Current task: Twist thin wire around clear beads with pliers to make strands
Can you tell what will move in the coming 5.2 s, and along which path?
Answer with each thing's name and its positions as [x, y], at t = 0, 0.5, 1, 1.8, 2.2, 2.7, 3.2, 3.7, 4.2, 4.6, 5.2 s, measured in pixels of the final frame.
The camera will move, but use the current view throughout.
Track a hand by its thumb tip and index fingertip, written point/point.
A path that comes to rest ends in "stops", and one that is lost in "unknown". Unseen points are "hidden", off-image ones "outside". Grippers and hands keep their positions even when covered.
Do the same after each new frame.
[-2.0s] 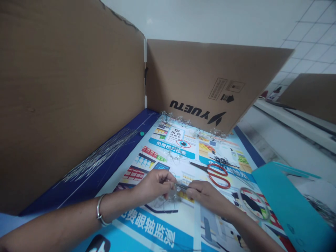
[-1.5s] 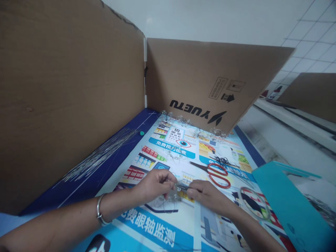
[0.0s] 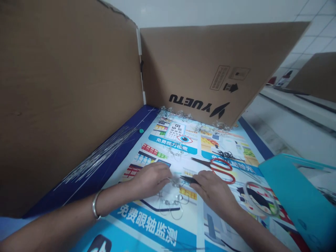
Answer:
yellow-handled pliers: [191, 181] [186, 186] [184, 187] [185, 189] [185, 184] [180, 182] [179, 181] [183, 184] [183, 184] [185, 192] [182, 195]
clear bead and wire strand: [174, 193] [172, 195] [168, 194] [167, 195] [166, 196] [168, 198] [168, 198] [168, 199] [168, 198] [169, 200] [171, 209]
left hand: [168, 179]/[171, 181] [167, 185]/[167, 188] [168, 183]/[169, 188] [162, 175]/[162, 177] [158, 176]/[164, 176] [160, 177]/[164, 178] [170, 183]/[170, 183] [169, 185]/[171, 185] [170, 187]/[171, 184] [170, 184]/[172, 184] [173, 189]/[176, 192]
right hand: [192, 183]/[194, 183] [188, 190]/[190, 184] [186, 191]/[187, 184] [188, 193]/[189, 187] [188, 186]/[191, 185] [183, 184]/[186, 183] [183, 184]/[185, 181] [186, 187]/[189, 184] [186, 188]/[189, 184] [187, 194]/[190, 198] [184, 197]/[187, 201]

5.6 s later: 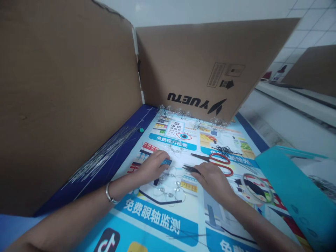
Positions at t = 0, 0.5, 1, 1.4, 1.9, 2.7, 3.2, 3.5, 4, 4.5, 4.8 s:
yellow-handled pliers: [193, 169] [192, 170] [190, 170] [192, 168] [193, 170] [197, 173] [195, 189] [195, 198] [197, 191] [195, 198] [193, 181]
clear bead and wire strand: [170, 185] [176, 186] [175, 186] [177, 176] [172, 174] stops
short thin wire piece: hidden hidden hidden hidden hidden hidden hidden [183, 207] [182, 198] [179, 193] [177, 175]
left hand: [167, 166]/[170, 161] [175, 204]/[185, 181] [171, 225]/[181, 198] [181, 204]/[185, 183] outside/[187, 250] [184, 231]/[184, 225] [180, 227]/[179, 227] [178, 220]/[177, 222] [175, 205]/[180, 208] [175, 198]/[175, 204] [173, 182]/[173, 188]
right hand: [193, 172]/[195, 171] [191, 172]/[192, 170] [190, 173]/[192, 171] [192, 171]/[192, 170] [193, 173]/[193, 171] [197, 176]/[196, 173] [191, 191]/[194, 194] [190, 203]/[194, 207] [193, 195]/[196, 199] [193, 203]/[196, 207] [192, 190]/[195, 192]

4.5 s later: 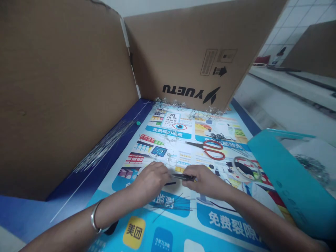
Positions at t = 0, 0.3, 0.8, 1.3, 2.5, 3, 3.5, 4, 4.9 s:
yellow-handled pliers: [186, 178] [185, 164] [185, 158] [184, 160] [193, 167] [213, 158] [195, 171] [192, 195] [193, 183]
short thin wire piece: [172, 175] [171, 160] [175, 164] [175, 165] [178, 167] [175, 177] [172, 174] stops
short thin wire piece: hidden hidden hidden hidden hidden hidden hidden [179, 195] [177, 181]
left hand: [168, 179]/[169, 184] [167, 166]/[167, 171] [175, 167]/[172, 166] [176, 165]/[172, 167] [177, 175]/[174, 169] [173, 183]/[173, 182] [168, 208]/[171, 208] [172, 208]/[177, 208] [164, 185]/[168, 192]
right hand: [184, 183]/[187, 185] [184, 172]/[186, 173] [179, 164]/[181, 167] [177, 165]/[180, 167] [202, 170]/[200, 169] [224, 159]/[221, 164] [196, 174]/[198, 178] [193, 209]/[197, 207] [196, 190]/[198, 192]

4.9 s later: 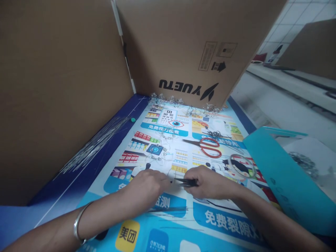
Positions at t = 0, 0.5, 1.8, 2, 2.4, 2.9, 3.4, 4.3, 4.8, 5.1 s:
yellow-handled pliers: [190, 183] [186, 182] [186, 175] [186, 175] [190, 173] [191, 173] [190, 174] [194, 187] [189, 184] [187, 175]
short thin wire piece: [173, 182] [172, 179] [173, 174] [173, 174] [172, 171] [174, 178] [174, 178] [174, 178] hidden hidden
short thin wire piece: hidden hidden hidden hidden hidden hidden hidden [177, 212] [174, 179] [172, 173]
left hand: [160, 186]/[164, 193] [163, 183]/[165, 191] [175, 172]/[170, 174] [174, 171]/[170, 174] [165, 170]/[166, 170] [169, 215]/[167, 210] [168, 208]/[168, 210] [172, 212]/[169, 217] [163, 186]/[166, 193] [161, 179]/[168, 182]
right hand: [193, 191]/[195, 192] [186, 191]/[191, 192] [175, 176]/[177, 178] [174, 176]/[176, 178] [179, 171]/[181, 172] [180, 171]/[182, 173] [180, 175]/[182, 177] [194, 207]/[201, 198] [186, 193]/[192, 192] [182, 184]/[183, 184]

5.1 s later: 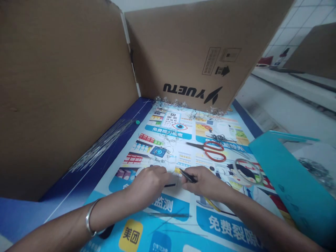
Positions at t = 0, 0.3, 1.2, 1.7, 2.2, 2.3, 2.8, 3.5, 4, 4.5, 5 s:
yellow-handled pliers: [190, 178] [193, 178] [192, 180] [193, 180] [193, 179] [193, 177] [195, 176] [194, 176] [191, 193] [195, 191] [195, 183]
left hand: [164, 181]/[171, 184] [172, 177]/[172, 179] [178, 175]/[173, 179] [177, 179]/[173, 181] [176, 176]/[171, 180] [173, 174]/[170, 179] [171, 188]/[169, 186] [172, 213]/[170, 213] [171, 202]/[172, 207] [174, 206]/[176, 213] [167, 195]/[165, 201]
right hand: [185, 187]/[187, 187] [181, 181]/[182, 179] [179, 178]/[181, 180] [180, 179]/[181, 179] [181, 176]/[181, 177] [182, 174]/[182, 176] [184, 171]/[185, 174] [184, 172]/[185, 175] [190, 209]/[191, 208] [196, 205]/[195, 207] [192, 191]/[193, 193]

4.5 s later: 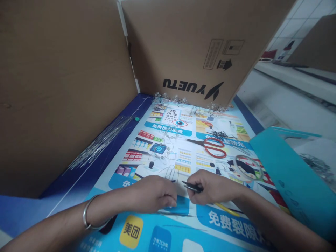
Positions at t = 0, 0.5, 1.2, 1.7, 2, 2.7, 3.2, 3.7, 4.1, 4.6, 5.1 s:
yellow-handled pliers: [195, 188] [196, 179] [191, 185] [190, 183] [189, 182] [194, 178] [194, 177] [193, 177] [194, 176] [192, 179] [192, 176]
short thin wire piece: [178, 186] [175, 181] [178, 182] [177, 178] stops
left hand: [174, 202]/[176, 209] [167, 192]/[165, 197] [168, 188]/[168, 195] [166, 184]/[168, 187] [164, 182]/[167, 186] [173, 175]/[173, 178] [175, 172]/[174, 174] [174, 172]/[173, 175] [172, 171]/[170, 175] [169, 175]/[171, 180] [174, 175]/[171, 179]
right hand: [196, 201]/[195, 202] [192, 187]/[193, 189] [183, 187]/[193, 191] [186, 189]/[193, 190] [186, 187]/[191, 190] [181, 182]/[182, 181] [180, 177]/[182, 176] [180, 176]/[181, 176] [181, 177]/[181, 176] [178, 180]/[180, 181] [178, 175]/[181, 177]

